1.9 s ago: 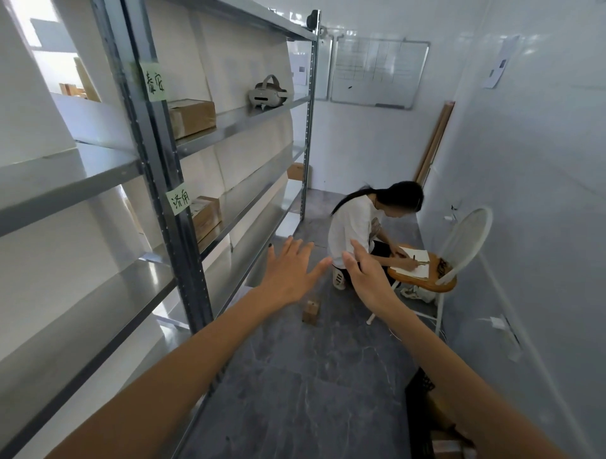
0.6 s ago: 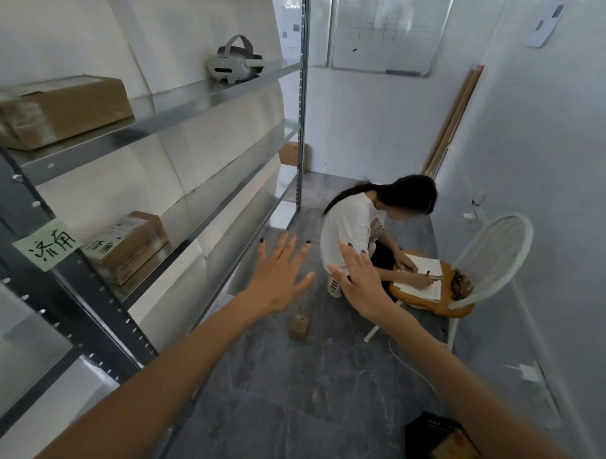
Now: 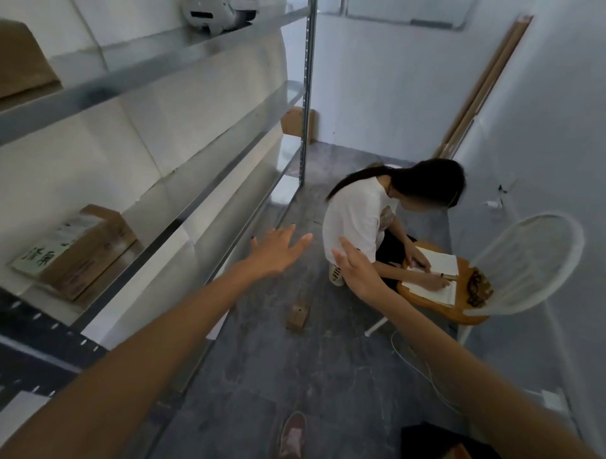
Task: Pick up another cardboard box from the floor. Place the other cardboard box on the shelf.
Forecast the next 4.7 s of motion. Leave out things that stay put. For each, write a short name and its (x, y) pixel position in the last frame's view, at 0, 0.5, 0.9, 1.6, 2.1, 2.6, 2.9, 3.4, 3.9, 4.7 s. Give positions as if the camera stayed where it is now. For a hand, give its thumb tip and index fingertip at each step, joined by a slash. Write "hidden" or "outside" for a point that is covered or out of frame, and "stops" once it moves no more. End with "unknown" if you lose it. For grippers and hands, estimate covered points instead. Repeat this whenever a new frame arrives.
small cardboard box with green note and barcode label: (297, 318) (297, 318) (297, 318) (297, 314) (300, 302) (305, 239) (304, 182) (295, 150) (256, 157) (173, 258)
left hand: (313, 235)/(295, 225) (307, 226)/(291, 227) (305, 254)/(295, 254) (289, 307)/(289, 308) (291, 301)/(294, 296) (292, 233)/(293, 229) (291, 169)/(296, 168) (273, 136)/(278, 133) (225, 140)/(234, 136) (102, 243)/(137, 238)
right hand: (332, 248)/(339, 235) (324, 234)/(315, 241) (319, 255)/(319, 258) (303, 310)/(299, 312) (308, 299)/(305, 299) (319, 236)/(313, 229) (321, 177)/(315, 169) (315, 140)/(305, 132) (278, 142)/(267, 137) (202, 233)/(186, 220)

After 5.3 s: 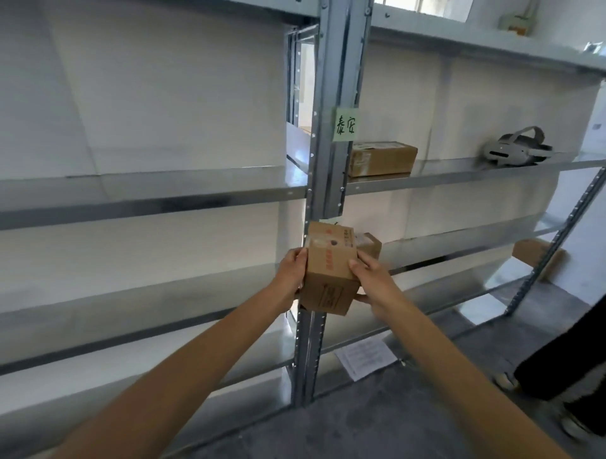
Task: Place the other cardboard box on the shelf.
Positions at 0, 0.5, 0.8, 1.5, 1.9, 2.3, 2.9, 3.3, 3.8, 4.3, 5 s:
small cardboard box with green note and barcode label: (329, 268) (241, 284) (203, 302) (48, 325) outside outside (16, 319) (42, 317) (52, 302) (19, 296) (32, 292)
left hand: (304, 248)/(310, 250) (207, 265)/(209, 269) (169, 279)/(162, 286) (8, 317)/outside outside outside outside/(14, 318) outside/(36, 310) outside/(26, 301) outside outside
right hand: (351, 258)/(344, 248) (266, 273)/(261, 259) (223, 284)/(225, 277) (22, 325)/(90, 314) outside/(48, 313) outside/(35, 312) (40, 313)/(59, 310) (76, 303)/(102, 272) (80, 299)/(100, 281) (41, 293)/(65, 276) (77, 264)/(81, 267)

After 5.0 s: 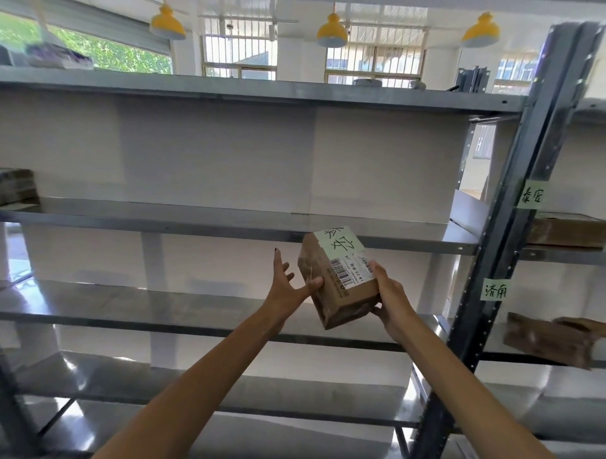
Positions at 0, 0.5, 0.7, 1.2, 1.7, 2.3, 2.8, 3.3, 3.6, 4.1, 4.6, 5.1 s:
small cardboard box with green note and barcode label: (339, 276) (330, 277) (325, 276) (318, 269) (321, 267) (335, 267) (340, 265) (351, 270) (351, 271) (342, 268) (307, 276) (228, 291)
left hand: (325, 280)/(281, 249) (320, 278)/(301, 248) (317, 273)/(295, 249) (317, 267)/(286, 250) (318, 267)/(285, 252) (299, 281)/(298, 265) (298, 267)/(302, 252) (318, 269)/(314, 255) (317, 274)/(310, 257) (311, 272)/(302, 256) (277, 281)/(265, 265) (189, 302)/(182, 284)
right hand: (370, 265)/(357, 269) (359, 254)/(346, 261) (354, 251)/(343, 260) (353, 248)/(346, 252) (352, 245)/(343, 248) (368, 253)/(362, 244) (374, 265)/(369, 247) (385, 273)/(379, 253) (385, 273)/(380, 253) (378, 271)/(375, 256) (340, 280)/(340, 264) (263, 285)/(261, 271)

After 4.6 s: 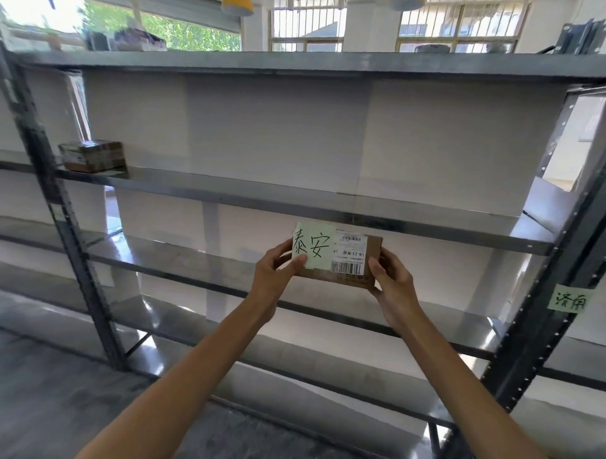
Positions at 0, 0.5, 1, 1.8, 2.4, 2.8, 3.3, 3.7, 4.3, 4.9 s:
small cardboard box with green note and barcode label: (336, 255) (259, 259) (177, 248) (120, 244) (127, 229) (111, 223) (77, 218) (70, 217) (85, 211) (95, 214)
left hand: (305, 255)/(297, 240) (224, 264)/(220, 248) (142, 253)/(136, 243) (84, 252)/(82, 248) (79, 243)/(90, 230) (66, 232)/(75, 223) (42, 224)/(42, 218) (37, 224)/(34, 220) (54, 215)/(55, 214) (70, 216)/(72, 213)
right hand: (369, 262)/(373, 247) (292, 258)/(292, 245) (218, 239)/(210, 236) (160, 228)/(148, 229) (156, 218)/(159, 213) (138, 217)/(143, 211) (105, 213)/(112, 206) (98, 213)/(103, 208) (105, 208)/(112, 204) (113, 211)/(119, 210)

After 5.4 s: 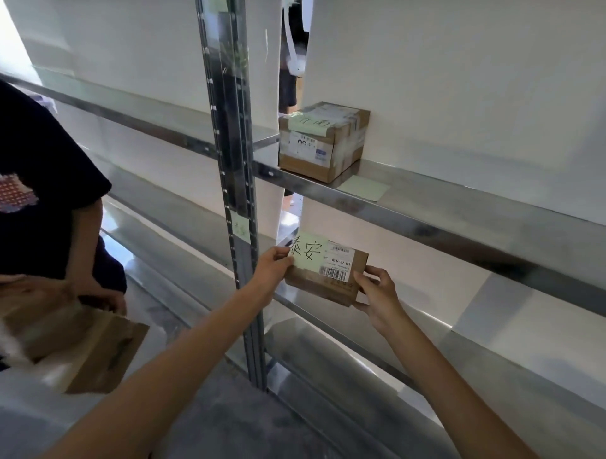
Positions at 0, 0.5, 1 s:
small cardboard box with green note and barcode label: (326, 269) (321, 260) (312, 260)
left hand: (290, 261)/(291, 254) (294, 246)/(296, 243) (293, 249)/(294, 246)
right hand: (353, 272)/(361, 268) (340, 264)/(349, 262) (326, 267)/(334, 264)

